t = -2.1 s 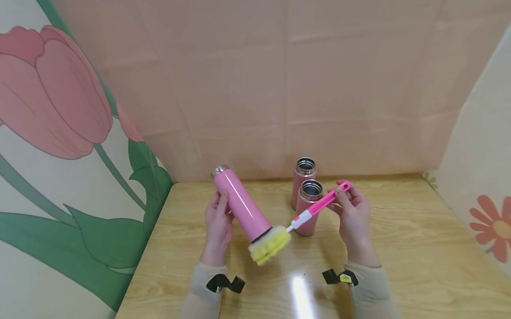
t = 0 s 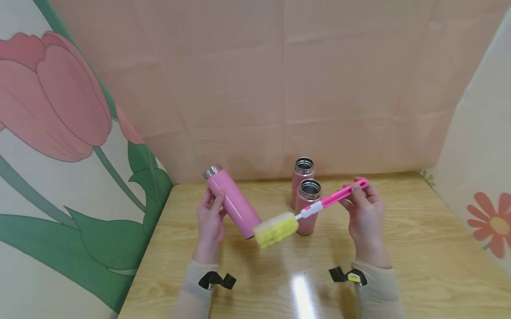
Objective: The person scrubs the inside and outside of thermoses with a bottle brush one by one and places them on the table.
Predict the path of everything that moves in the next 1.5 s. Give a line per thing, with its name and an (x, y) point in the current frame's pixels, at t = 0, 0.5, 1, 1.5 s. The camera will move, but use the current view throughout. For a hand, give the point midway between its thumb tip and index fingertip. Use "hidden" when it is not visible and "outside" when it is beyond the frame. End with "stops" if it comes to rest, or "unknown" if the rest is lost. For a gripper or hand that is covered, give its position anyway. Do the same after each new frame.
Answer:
pink thermos: (233, 202) (215, 201) (203, 194) hidden
left hand: (228, 186) (215, 188) (206, 186) unknown

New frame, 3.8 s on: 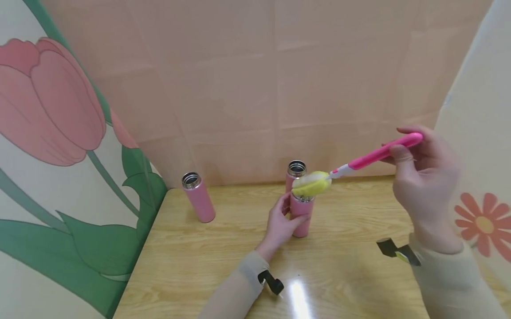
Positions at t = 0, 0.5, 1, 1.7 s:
bottle brush with pink handle and yellow sponge: (349, 167) (328, 162) stops
right hand: (403, 136) (356, 125) (349, 124) (350, 127)

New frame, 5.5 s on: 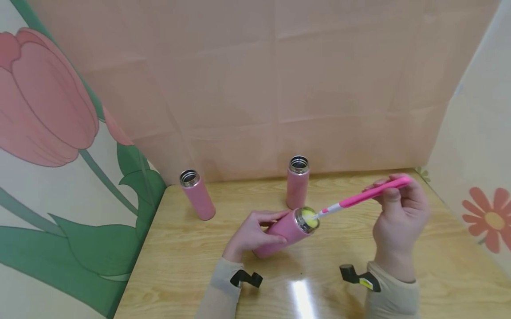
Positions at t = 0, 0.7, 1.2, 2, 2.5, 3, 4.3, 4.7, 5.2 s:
pink thermos: (286, 232) (285, 219) (281, 221) (276, 229) (272, 231) (275, 227) (276, 231) (276, 233) (272, 233)
bottle brush with pink handle and yellow sponge: (334, 208) (304, 209) (299, 210) (317, 206) (322, 203) (318, 203) (300, 217) (316, 208) (320, 205)
left hand: (297, 225) (296, 216) (292, 216) (288, 222) (285, 224) (286, 221) (287, 224) stops
right hand: (398, 180) (349, 189) (339, 189) (373, 175) (382, 173) (371, 176) (344, 192) (367, 180) (375, 176)

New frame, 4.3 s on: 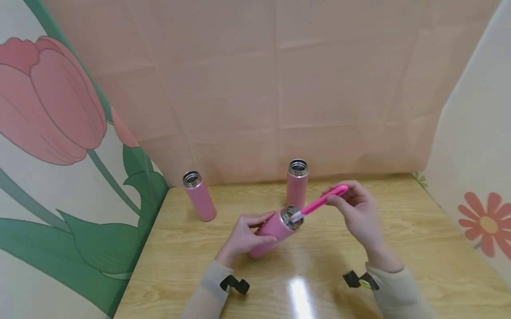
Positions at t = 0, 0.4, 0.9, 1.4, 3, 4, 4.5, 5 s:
pink thermos: (275, 231) (276, 233) (271, 233) (269, 231) (258, 220) (267, 219) stops
bottle brush with pink handle and yellow sponge: (298, 216) (314, 208) (318, 205) (321, 203) (350, 180) (322, 189) stops
left hand: (286, 225) (285, 226) (282, 227) (282, 226) (264, 207) (270, 202) stops
right hand: (341, 192) (362, 181) (369, 177) (375, 175) (414, 173) (377, 183) (374, 184) (371, 185)

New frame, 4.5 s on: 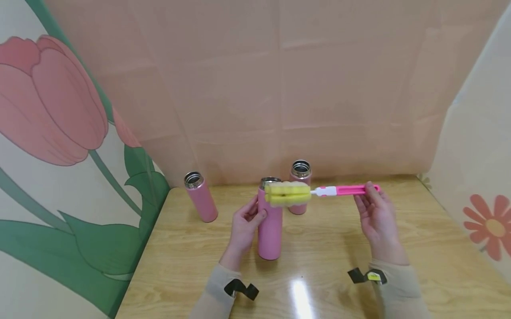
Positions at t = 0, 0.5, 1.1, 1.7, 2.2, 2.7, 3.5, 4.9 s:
bottle brush with pink handle and yellow sponge: (324, 191) (322, 191) (318, 202) (321, 201) (322, 200) (316, 215) (316, 214) (322, 194)
right hand: (378, 185) (374, 186) (370, 189) (373, 187) (373, 186) (361, 191) (360, 191) (375, 186)

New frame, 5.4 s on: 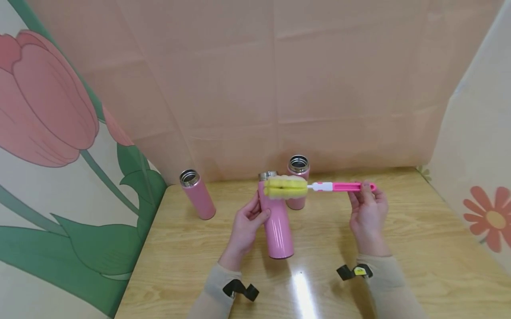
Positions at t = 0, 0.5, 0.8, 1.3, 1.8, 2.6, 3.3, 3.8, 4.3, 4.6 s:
pink thermos: (275, 216) (273, 216) (270, 215) (264, 209) (267, 212) (269, 217) (273, 220) (270, 217) (262, 210) (260, 209)
bottle brush with pink handle and yellow sponge: (321, 186) (319, 184) (316, 193) (312, 213) (313, 209) (321, 190) (323, 187) (317, 191) (306, 217) (306, 219)
left hand: (275, 200) (273, 199) (269, 197) (264, 194) (266, 195) (276, 201) (276, 201) (271, 197) (261, 192) (260, 192)
right hand: (376, 182) (374, 182) (366, 183) (354, 188) (356, 186) (373, 183) (380, 183) (369, 183) (349, 189) (349, 190)

